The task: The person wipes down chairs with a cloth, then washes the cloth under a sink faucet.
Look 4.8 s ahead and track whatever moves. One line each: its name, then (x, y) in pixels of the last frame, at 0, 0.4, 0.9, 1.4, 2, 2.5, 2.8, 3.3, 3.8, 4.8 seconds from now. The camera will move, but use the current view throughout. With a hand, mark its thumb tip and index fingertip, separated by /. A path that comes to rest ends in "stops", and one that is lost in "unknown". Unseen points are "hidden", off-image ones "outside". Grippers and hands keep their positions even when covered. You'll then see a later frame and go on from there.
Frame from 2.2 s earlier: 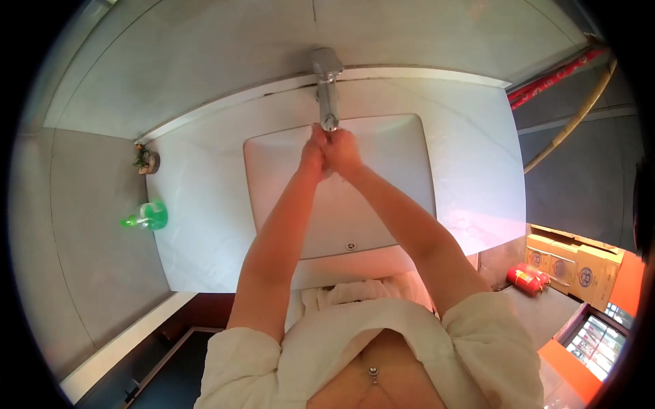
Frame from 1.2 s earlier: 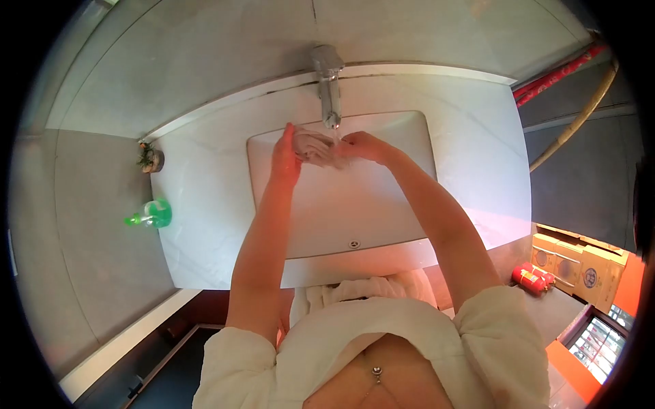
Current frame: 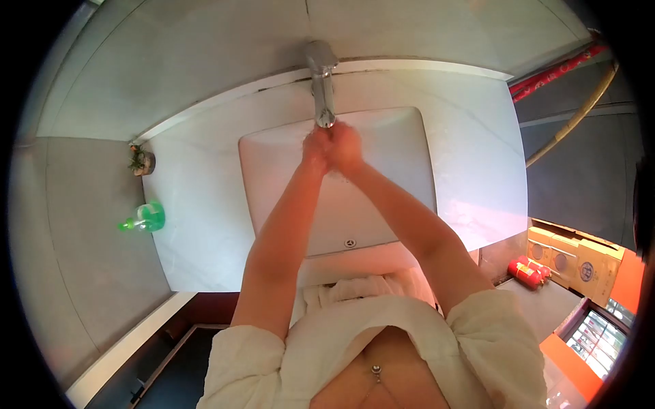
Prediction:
light grey cloth: (331, 158) (336, 159) (302, 165) (312, 159) (321, 155) (378, 163) (380, 169) (325, 158) (336, 175) (313, 157)
left hand: (324, 123)/(334, 126) (331, 141)/(330, 136) (283, 166)/(288, 165) (291, 152)/(300, 151) (295, 146)/(304, 145) (380, 130)/(381, 132) (379, 136)/(381, 139) (317, 136)/(316, 139) (318, 132)/(329, 132) (303, 138)/(317, 138)
right hand: (323, 124)/(331, 129) (330, 127)/(327, 136) (278, 166)/(285, 164) (282, 166)/(287, 165) (304, 160)/(307, 161) (391, 175)/(383, 165) (393, 175)/(386, 165) (321, 132)/(318, 131) (324, 127)/(328, 132) (296, 158)/(304, 153)

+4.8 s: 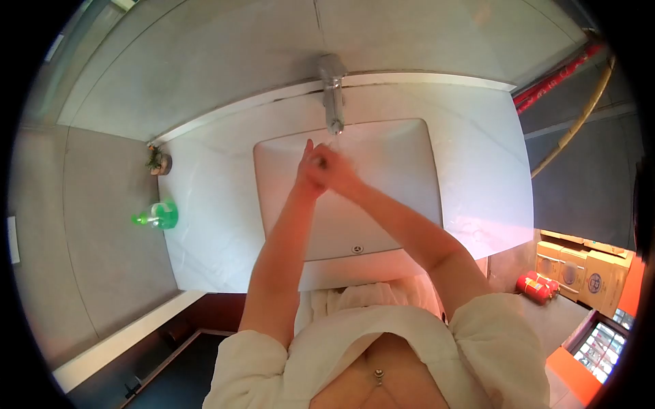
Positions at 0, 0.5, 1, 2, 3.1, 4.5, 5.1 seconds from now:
light grey cloth: (323, 164) (339, 164) (348, 166) (327, 149) (337, 152) (327, 155) (342, 214)
chrome faucet lever: (332, 66) (332, 66) (332, 66) (332, 66) (332, 66) (333, 76) (326, 80)
left hand: (315, 146)/(328, 146) (330, 145)/(333, 154) (340, 145)/(341, 146) (309, 142)/(302, 146) (330, 142)/(323, 146) (308, 133)/(319, 132) (355, 187)/(364, 187)
right hand: (308, 163)/(316, 159) (335, 128)/(342, 131) (347, 135)/(343, 148) (350, 141)/(346, 135) (349, 135)/(348, 132) (358, 118)/(353, 95) (334, 204)/(333, 207)

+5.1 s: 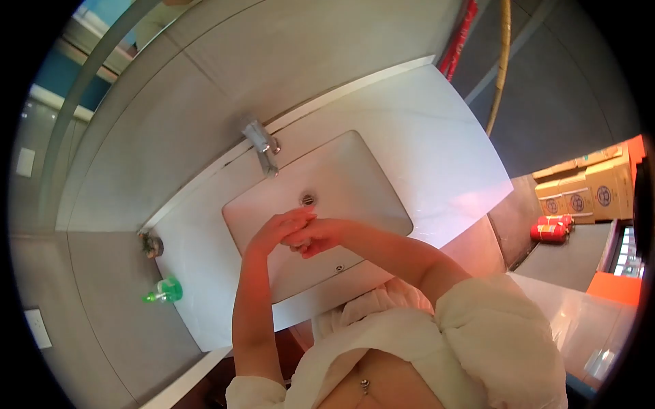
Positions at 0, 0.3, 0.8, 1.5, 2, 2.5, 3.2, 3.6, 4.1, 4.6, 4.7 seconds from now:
light grey cloth: (298, 242) (303, 231) (314, 234) (343, 240) (484, 310) (504, 323) (538, 286) (555, 247) (560, 109) (529, 52) (522, 44)
left hand: (300, 216)/(311, 213) (298, 202)/(309, 199) (292, 209)/(306, 207) (313, 226)/(322, 222) (424, 288)/(430, 275) (457, 273)/(451, 260) (554, 225)/(549, 222) (558, 185)/(553, 185) (558, 115)/(554, 118) (529, 48)/(528, 53) (520, 40)/(520, 46)
right hand: (287, 237)/(289, 239) (298, 250)/(307, 242) (315, 244)/(324, 241) (346, 263)/(352, 238) (486, 311)/(490, 306) (506, 319)/(506, 317) (545, 276)/(539, 282) (554, 245)/(551, 249) (562, 110)/(559, 111) (527, 46)/(525, 45) (518, 36)/(516, 36)

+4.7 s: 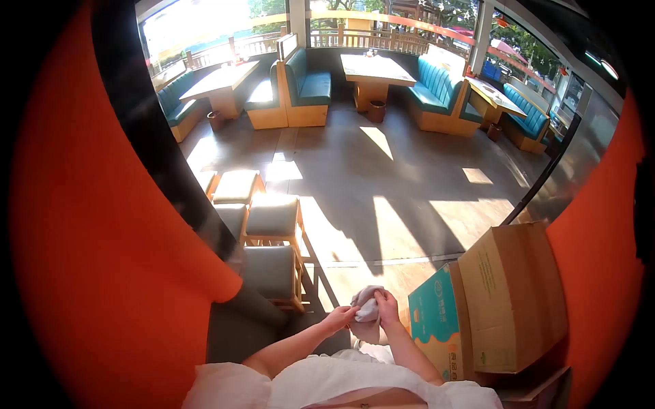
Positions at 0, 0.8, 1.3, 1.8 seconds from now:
light grey cloth: (367, 312) (326, 164) (309, 115) (264, 100)
left hand: (358, 305)/(359, 313) (321, 152)/(323, 155) (305, 110)/(305, 112) (258, 100)/(257, 100)
right hand: (376, 292)/(373, 290) (328, 151)/(325, 161) (311, 113)/(309, 115) (263, 98)/(264, 100)

